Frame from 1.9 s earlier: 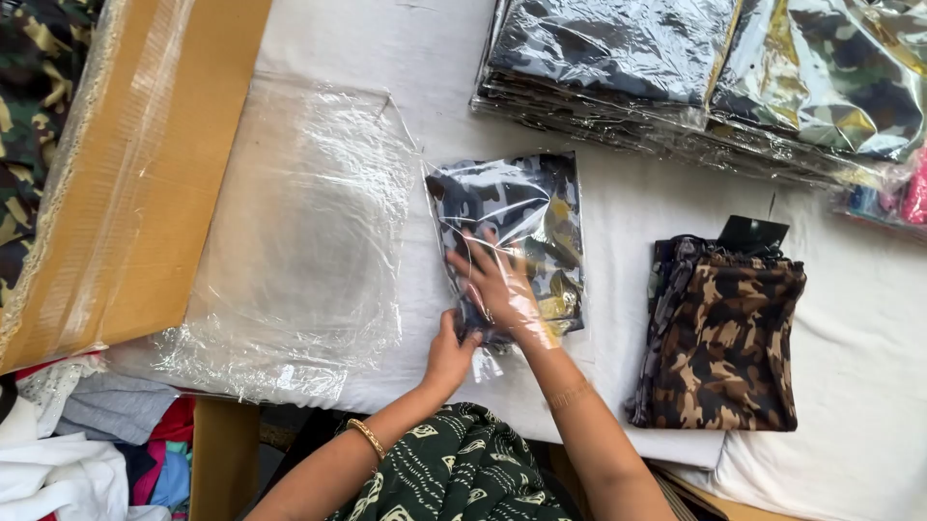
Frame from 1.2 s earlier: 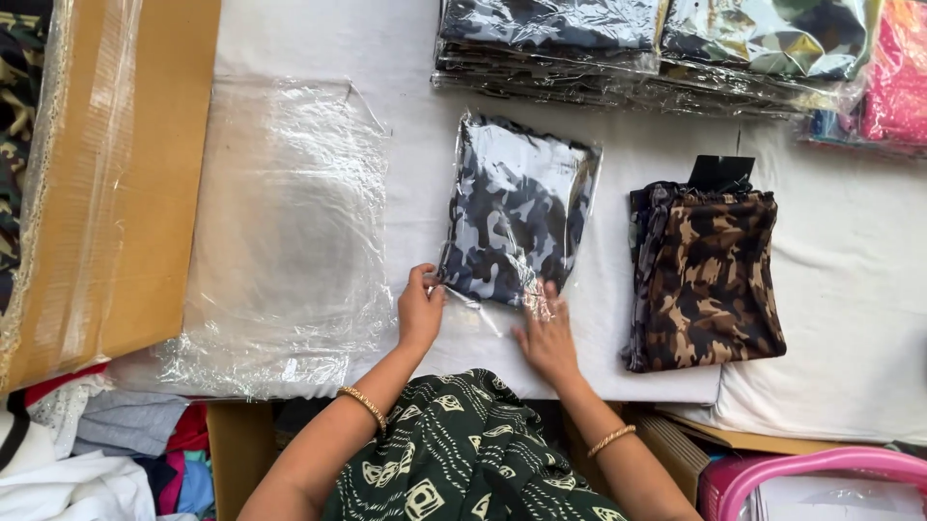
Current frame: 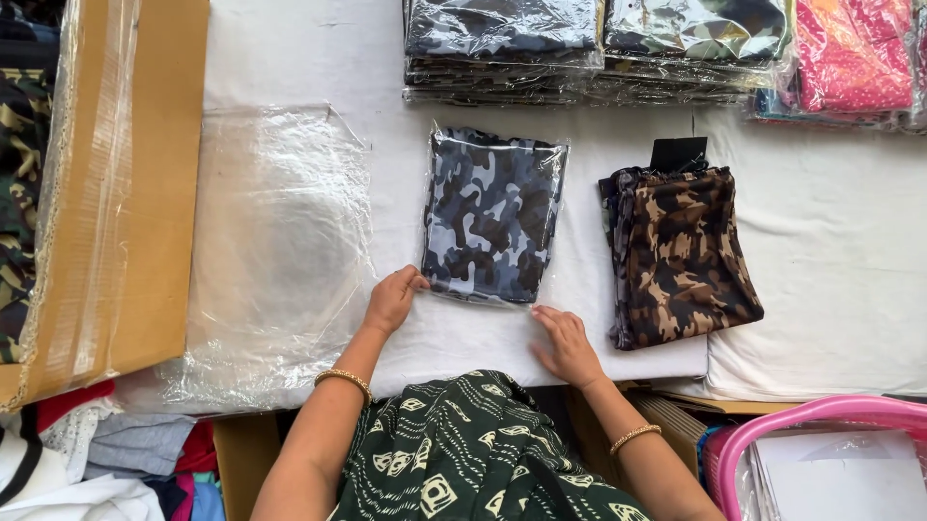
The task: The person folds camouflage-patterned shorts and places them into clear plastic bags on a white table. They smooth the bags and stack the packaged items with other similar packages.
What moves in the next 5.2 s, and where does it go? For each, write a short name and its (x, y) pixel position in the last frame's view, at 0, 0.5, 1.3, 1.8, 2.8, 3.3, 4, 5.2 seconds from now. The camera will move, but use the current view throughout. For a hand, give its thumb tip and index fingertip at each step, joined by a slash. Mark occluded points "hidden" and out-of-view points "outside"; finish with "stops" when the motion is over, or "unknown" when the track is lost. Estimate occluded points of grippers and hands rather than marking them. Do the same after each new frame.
blue camouflage shorts in clear bag: (492, 217) (489, 213) (491, 208) (534, 210) (492, 240) (484, 243) (480, 220) (500, 204)
left hand: (420, 276)/(420, 283) (408, 264)/(410, 275) (474, 297)/(487, 274) (498, 251)/(509, 233) (434, 226)/(434, 193) (434, 256)/(416, 217) (446, 280)/(410, 260) (483, 311)/(454, 275)
right hand: (533, 342)/(536, 315) (537, 288)/(538, 291) (531, 274)/(535, 282) (606, 265)/(606, 253) (590, 242)/(587, 228) (510, 261)/(519, 226) (541, 179)/(544, 149) (497, 313)/(496, 291)

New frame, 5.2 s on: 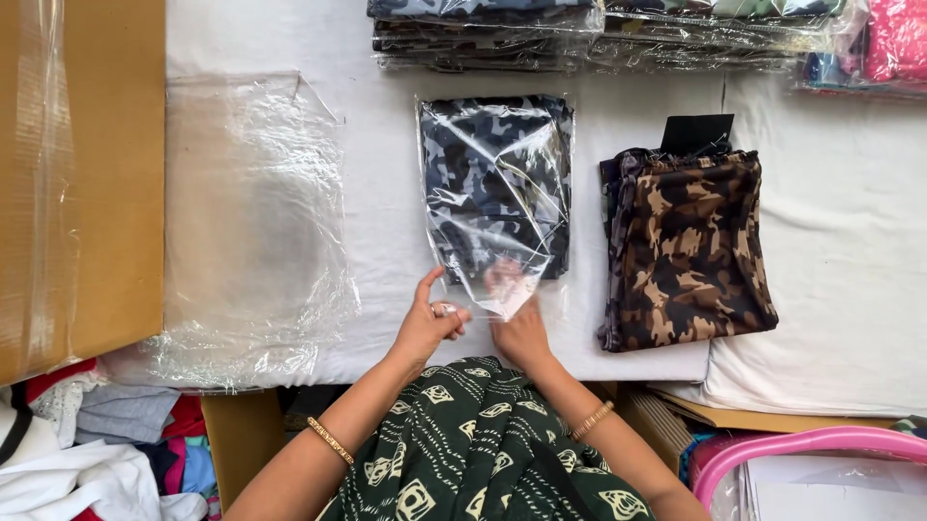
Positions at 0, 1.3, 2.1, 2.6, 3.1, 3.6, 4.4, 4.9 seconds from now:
blue camouflage shorts in clear bag: (495, 192) (498, 213) (514, 226) (521, 215) (521, 203) (517, 212) (505, 210) (508, 208)
left hand: (465, 314)/(441, 271) (466, 280)/(455, 264) (490, 292)/(482, 273) (487, 284)/(478, 269) (471, 264)/(459, 254) (460, 281)/(448, 263) (474, 317)/(488, 280) (456, 293)/(420, 253)
right hand: (489, 310)/(490, 285) (508, 266)/(527, 235) (522, 152)/(562, 130) (524, 159)/(570, 136) (509, 237)/(556, 206) (506, 304)/(538, 267) (512, 299)/(514, 265) (617, 281)/(616, 260)

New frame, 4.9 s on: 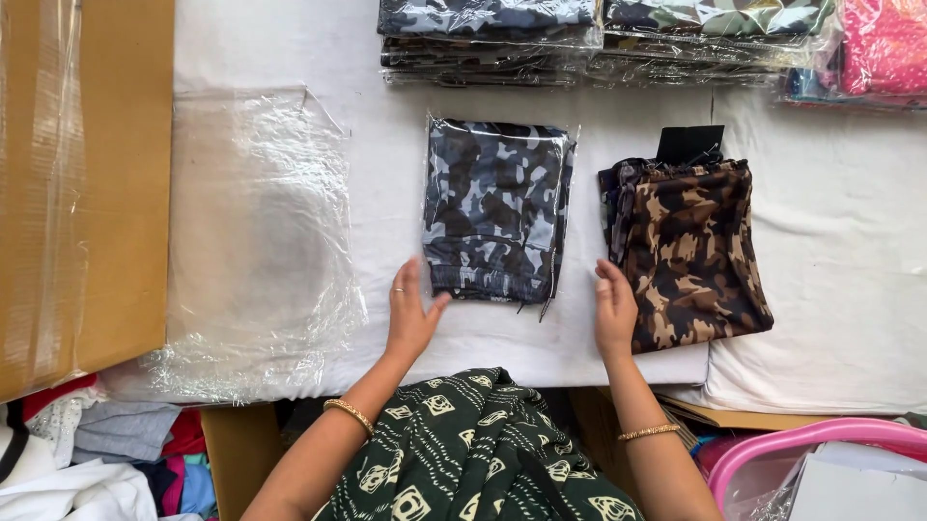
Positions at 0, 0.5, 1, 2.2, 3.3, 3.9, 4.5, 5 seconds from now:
blue camouflage shorts in clear bag: (497, 213) (481, 206) (484, 221) (480, 199) (483, 200) (486, 210) (199, 31) outside
left hand: (449, 296)/(413, 258) (471, 271)/(455, 240) (483, 315)/(484, 281) (414, 281)/(415, 279) (407, 261)/(408, 246) (467, 274)/(476, 257) (168, 91)/(156, 84) outside
right hand: (603, 280)/(601, 260) (495, 304)/(500, 269) (550, 336)/(539, 333) (530, 296)/(529, 293) (524, 260)/(529, 266) (532, 264)/(531, 271) (473, 270)/(488, 235) (471, 269)/(485, 233)

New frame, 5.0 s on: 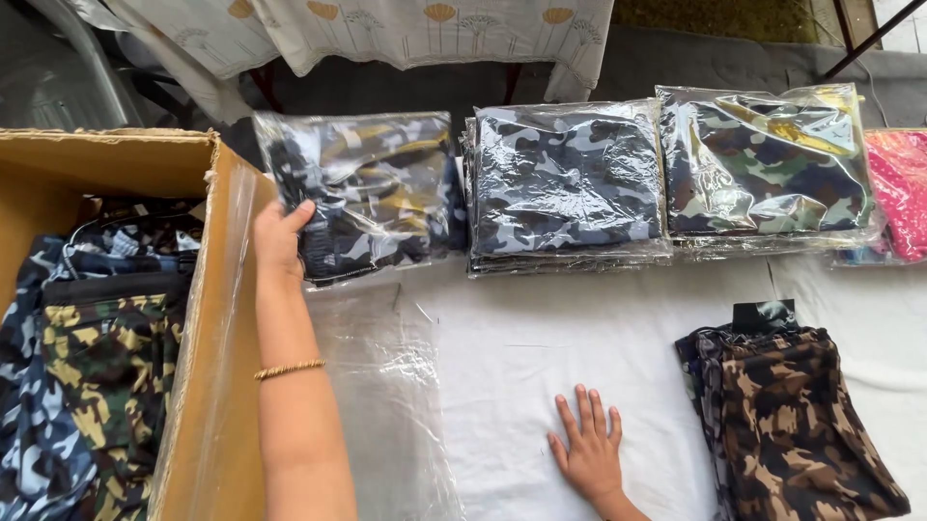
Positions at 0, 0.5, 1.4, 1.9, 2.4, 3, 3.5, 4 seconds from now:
blue camouflage shorts in clear bag: (369, 195) (375, 220) (372, 215) (376, 231) stops
clear plastic bag: (362, 420) (362, 420) (362, 420) (362, 420) (377, 425) (548, 415) (580, 399) (532, 381)
clear plastic bag: hidden hidden hidden hidden (356, 465) (414, 448) (336, 439) (339, 442)
left hand: (307, 203)/(305, 193) (312, 227)/(316, 221) (389, 238)/(362, 216) (416, 424)/(376, 400) (412, 401)/(406, 375) (487, 427)/(516, 380) (389, 425)/(352, 400) (555, 478)/(565, 445)
right hand: (550, 434)/(560, 396) (543, 435)/(552, 397) (540, 434)/(548, 394) (552, 432)/(561, 393) (564, 438)/(564, 408) (652, 441)/(652, 442) (694, 470)/(685, 470) (610, 472)/(599, 475)

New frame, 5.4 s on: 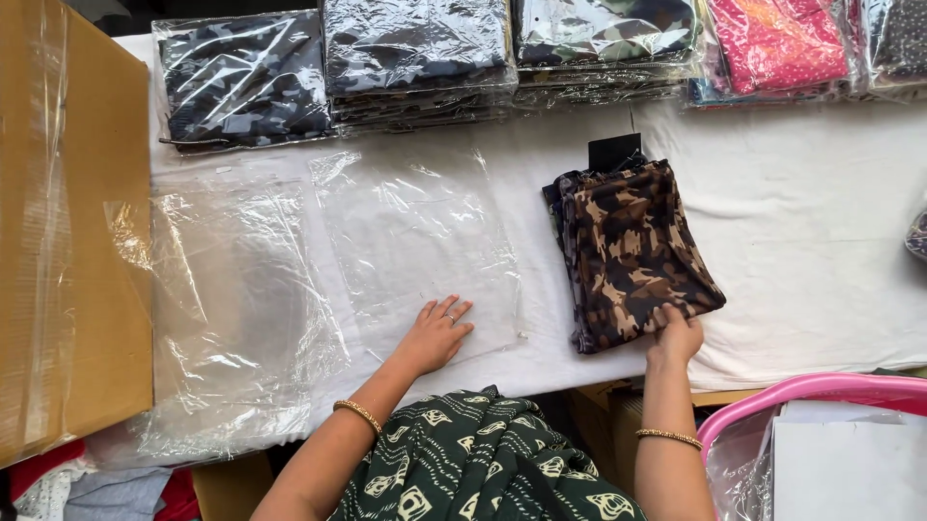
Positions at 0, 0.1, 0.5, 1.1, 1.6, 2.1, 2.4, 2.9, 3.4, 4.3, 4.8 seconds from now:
brown camouflage shorts: (640, 255) (643, 255) (610, 263) (483, 273) (441, 240) (447, 246) (443, 245) (434, 252) (411, 260) (409, 257) (418, 261)
left hand: (459, 343)/(471, 327) (461, 341)/(470, 328) (496, 346)/(498, 334) (430, 294)/(415, 266) (410, 280)/(398, 285) (447, 292)/(435, 299) (448, 287)/(440, 279) (426, 304)/(413, 291) (399, 310)/(388, 299) (438, 305)/(443, 289) (406, 314)/(369, 299)
right hand: (666, 303)/(675, 304) (673, 298)/(681, 300) (576, 305)/(569, 297) (525, 243)/(520, 238) (528, 238)/(531, 221) (519, 261)/(522, 234) (505, 268)/(515, 242) (576, 287)/(582, 284) (520, 328)/(519, 310) (493, 302)/(488, 302) (460, 287)/(475, 248)

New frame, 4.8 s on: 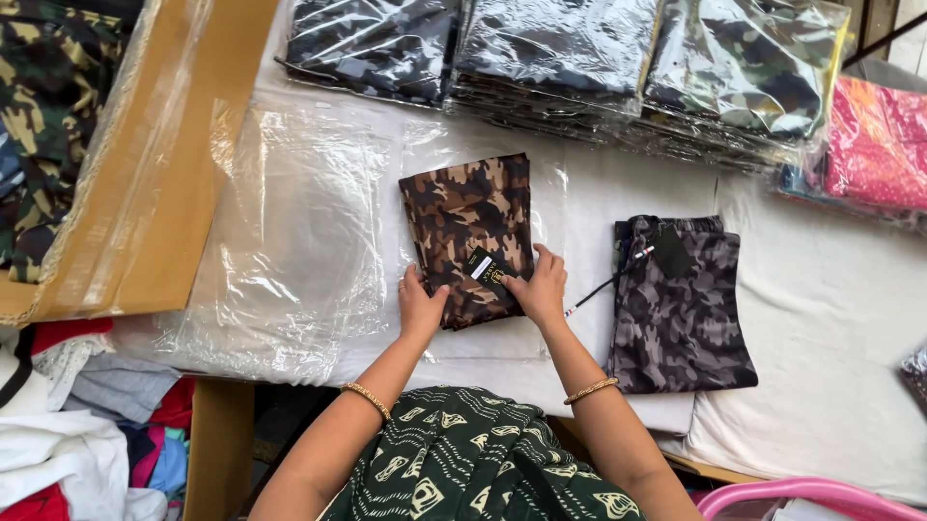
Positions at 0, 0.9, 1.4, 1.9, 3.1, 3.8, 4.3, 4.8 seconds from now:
brown camouflage shorts: (471, 240) (476, 234) (537, 311) (482, 357) (523, 270) (518, 248) (508, 252) (506, 263)
clear plastic bag: (481, 239) (481, 239) (473, 231) (490, 228) (506, 235) (523, 251) (523, 247) (517, 265)
left hand: (445, 287)/(414, 261) (470, 351)/(484, 311) (455, 300)/(478, 280) (481, 273)/(480, 268) (530, 340)/(563, 315) (533, 361)/(567, 346) (499, 351)/(543, 348) (442, 314)/(427, 280)
right hand: (507, 278)/(536, 245) (480, 269)/(490, 231) (549, 355)/(555, 330) (544, 417)/(510, 390) (523, 321)/(527, 307) (510, 281)/(525, 255) (536, 289)/(569, 267) (496, 303)/(505, 296)

